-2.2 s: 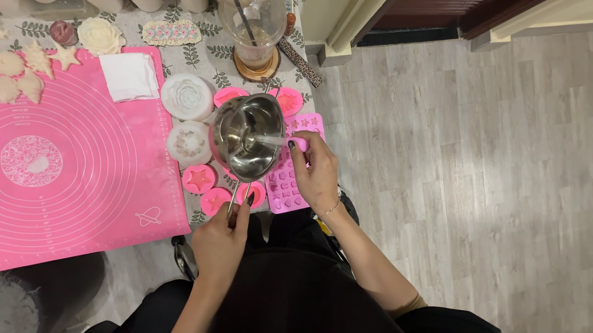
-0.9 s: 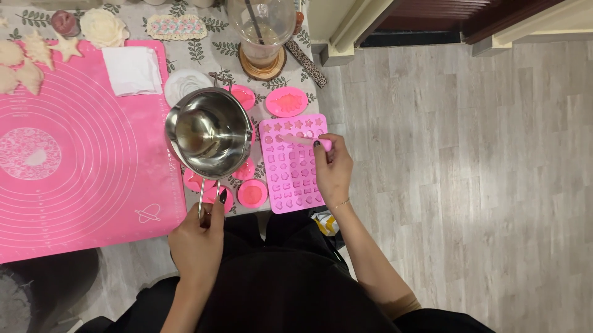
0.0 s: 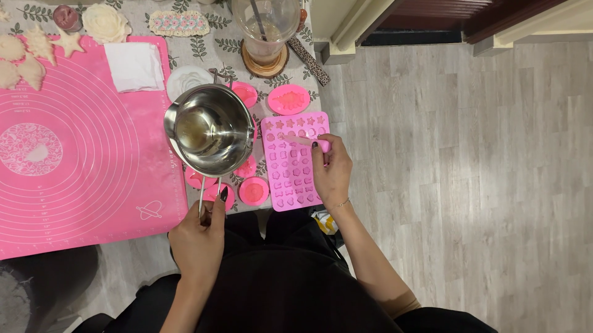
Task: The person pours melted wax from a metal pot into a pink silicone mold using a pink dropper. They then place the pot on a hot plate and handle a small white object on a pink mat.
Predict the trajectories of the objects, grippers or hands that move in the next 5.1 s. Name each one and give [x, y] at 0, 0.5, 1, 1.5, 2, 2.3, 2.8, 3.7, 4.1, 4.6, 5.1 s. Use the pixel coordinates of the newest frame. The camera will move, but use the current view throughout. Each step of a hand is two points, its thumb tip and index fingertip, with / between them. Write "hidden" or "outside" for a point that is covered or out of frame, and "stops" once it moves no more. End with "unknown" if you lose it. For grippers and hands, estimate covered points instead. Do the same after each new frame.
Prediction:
stainless steel melting pot: [209, 130] [210, 131] [224, 134] [240, 134] [225, 134] [206, 134] [204, 135] [219, 137] [240, 135] [247, 135] [215, 131]
dropper with pink bulb: [306, 142] [303, 142] [290, 138] [271, 142] [290, 135] [297, 141] [291, 145] [272, 141] [269, 144] [288, 140] [324, 143]
left hand: [219, 200]/[215, 215] [220, 200]/[215, 214] [227, 202]/[223, 210] [238, 202]/[231, 212] [228, 203]/[223, 211] [213, 203]/[209, 216] [213, 204]/[209, 217] [223, 205]/[219, 211] [237, 202]/[230, 213] [244, 203]/[236, 214] [222, 201]/[217, 208]
right hand: [316, 145]/[319, 140] [314, 144]/[315, 140] [307, 144]/[308, 136] [282, 146]/[287, 135] [305, 140]/[307, 133] [310, 145]/[312, 139] [300, 148]/[303, 142] [290, 146]/[290, 138] [281, 149]/[283, 139] [306, 147]/[308, 137] [341, 150]/[341, 144]

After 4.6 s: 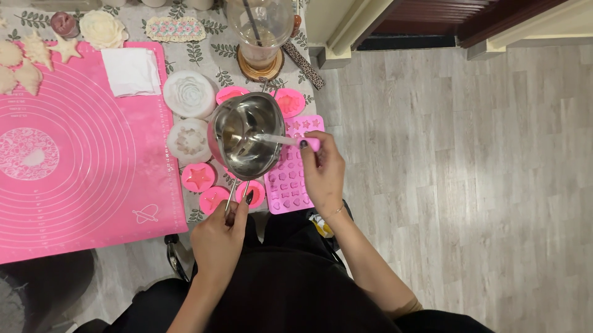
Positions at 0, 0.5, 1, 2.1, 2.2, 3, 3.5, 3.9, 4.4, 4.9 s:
stainless steel melting pot: [246, 136] [215, 132] [207, 133] [221, 135] [220, 136] [219, 135] [220, 135] [232, 136] [248, 135] [266, 139]
dropper with pink bulb: [287, 141] [323, 143] [308, 144] [324, 143] [324, 143] [325, 144] [334, 145] [328, 143] [327, 141] [291, 145]
left hand: [244, 203]/[236, 215] [222, 202]/[217, 209] [219, 203]/[218, 213] [229, 203]/[226, 212] [230, 202]/[226, 210] [228, 202]/[226, 212] [228, 203]/[225, 213] [237, 204]/[233, 215] [247, 202]/[241, 209] [258, 205]/[249, 213]
right hand: [305, 147]/[307, 137] [340, 150]/[339, 144] [321, 148]/[322, 142] [336, 146]/[337, 142] [336, 145]/[337, 142] [342, 150]/[341, 145] [348, 150]/[349, 146] [339, 148]/[340, 143] [346, 146]/[345, 144] [303, 149]/[305, 143]

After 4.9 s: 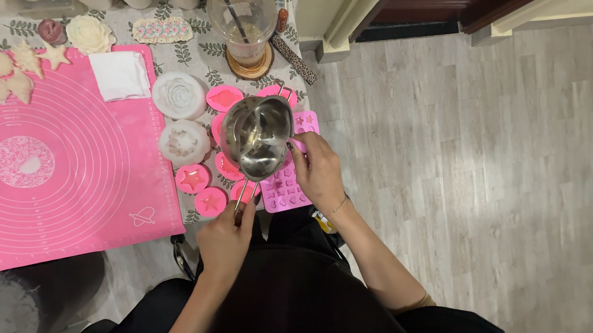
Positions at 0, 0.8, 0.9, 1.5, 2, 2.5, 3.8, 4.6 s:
stainless steel melting pot: [258, 138] [238, 135] [232, 134] [227, 134] [229, 133] [232, 134] [241, 137] [230, 136]
dropper with pink bulb: [281, 142] [326, 138] [327, 139] [319, 140] [320, 140] [324, 138] [310, 134] [318, 139]
left hand: [251, 204]/[243, 212] [239, 202]/[232, 211] [235, 202]/[227, 211] [231, 201]/[225, 208] [233, 200]/[226, 208] [235, 201]/[229, 211] [241, 202]/[232, 210] [233, 202]/[226, 212]
right hand: [293, 146]/[295, 140] [344, 143]/[342, 138] [345, 144]/[345, 139] [329, 144]/[332, 139] [330, 144]/[331, 139] [336, 141]/[337, 140] [325, 135]/[327, 131] [329, 140]/[332, 137]

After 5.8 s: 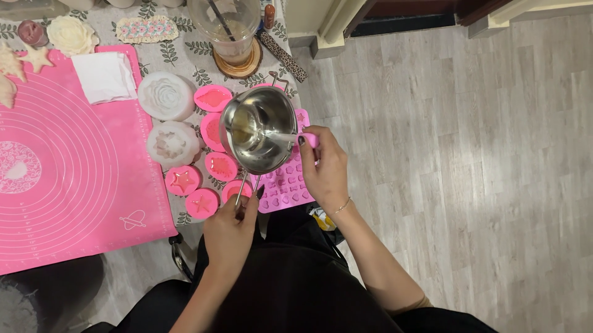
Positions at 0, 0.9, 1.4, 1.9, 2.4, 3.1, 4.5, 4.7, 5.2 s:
stainless steel melting pot: [258, 130] [258, 132] [237, 132] [235, 133] [239, 133] [254, 134] [233, 133] stops
dropper with pink bulb: [291, 138] [300, 136] [329, 137] [324, 138] [325, 138] [274, 138] [323, 138] [321, 137] [324, 133]
left hand: [255, 199]/[247, 207] [254, 199]/[246, 210] [237, 198]/[231, 206] [237, 198]/[231, 211] [239, 199]/[233, 207] [252, 201]/[245, 210] [234, 197]/[227, 207] stops
right hand: [305, 140]/[307, 133] [318, 140]/[320, 134] [345, 141]/[346, 137] [333, 142]/[335, 137] [335, 141]/[335, 138] [289, 144]/[289, 135] [333, 140]/[336, 136] [331, 139]/[334, 135] [339, 137]/[341, 134]

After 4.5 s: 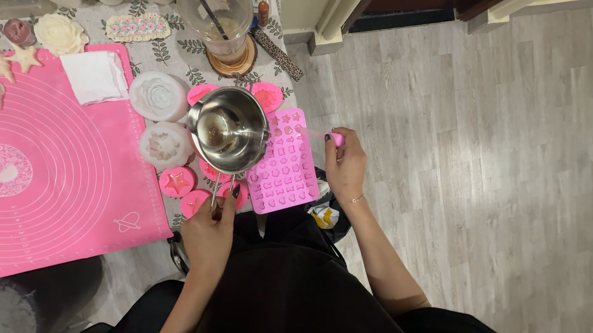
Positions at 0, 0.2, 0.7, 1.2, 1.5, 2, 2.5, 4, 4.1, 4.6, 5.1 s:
stainless steel melting pot: [229, 130] [229, 131] [229, 131] [244, 135] [245, 137] [232, 135] [206, 136] [171, 141] [173, 140] [177, 138] [179, 137]
dropper with pink bulb: [321, 135] [318, 134] [321, 130] [268, 138] [267, 140] [313, 135] [327, 140] [278, 137] [290, 136] [293, 137] [299, 138]
left hand: [230, 195]/[223, 205] [231, 197]/[224, 207] [232, 196]/[226, 203] [241, 201]/[234, 209] [242, 202]/[235, 213] [233, 202]/[227, 208] [217, 203]/[213, 213] [191, 208]/[196, 221] [193, 207]/[198, 221] [196, 207]/[200, 218] [197, 206]/[201, 216]
right hand: [330, 137]/[334, 133] [328, 136]/[331, 132] [336, 134]/[338, 131] [278, 142]/[281, 134] [277, 145]/[279, 135] [333, 140]/[331, 135] [343, 146]/[343, 141] [291, 139]/[293, 134] [302, 139]/[304, 134] [305, 139]/[307, 135] [311, 142]/[315, 136]

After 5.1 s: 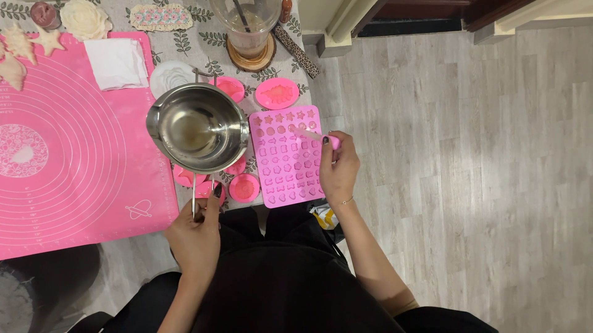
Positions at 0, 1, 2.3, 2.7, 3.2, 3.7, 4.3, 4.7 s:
stainless steel melting pot: [199, 128] [251, 133] [183, 126] [186, 126] [193, 124] [197, 123] stops
dropper with pink bulb: [315, 136] [273, 138] [330, 133] [310, 125] [311, 124] [324, 126] [338, 128] [336, 127]
left hand: [214, 197]/[215, 208] [245, 198]/[239, 207] [203, 192]/[204, 206] [207, 194]/[209, 208] [212, 194]/[215, 208] [215, 194]/[218, 206] stops
right hand: [327, 140]/[330, 135] [285, 143]/[285, 133] [350, 139]/[347, 138] [322, 129]/[324, 125] [324, 127]/[327, 123] [332, 129]/[336, 127] [352, 132]/[352, 130] [348, 132]/[349, 129]

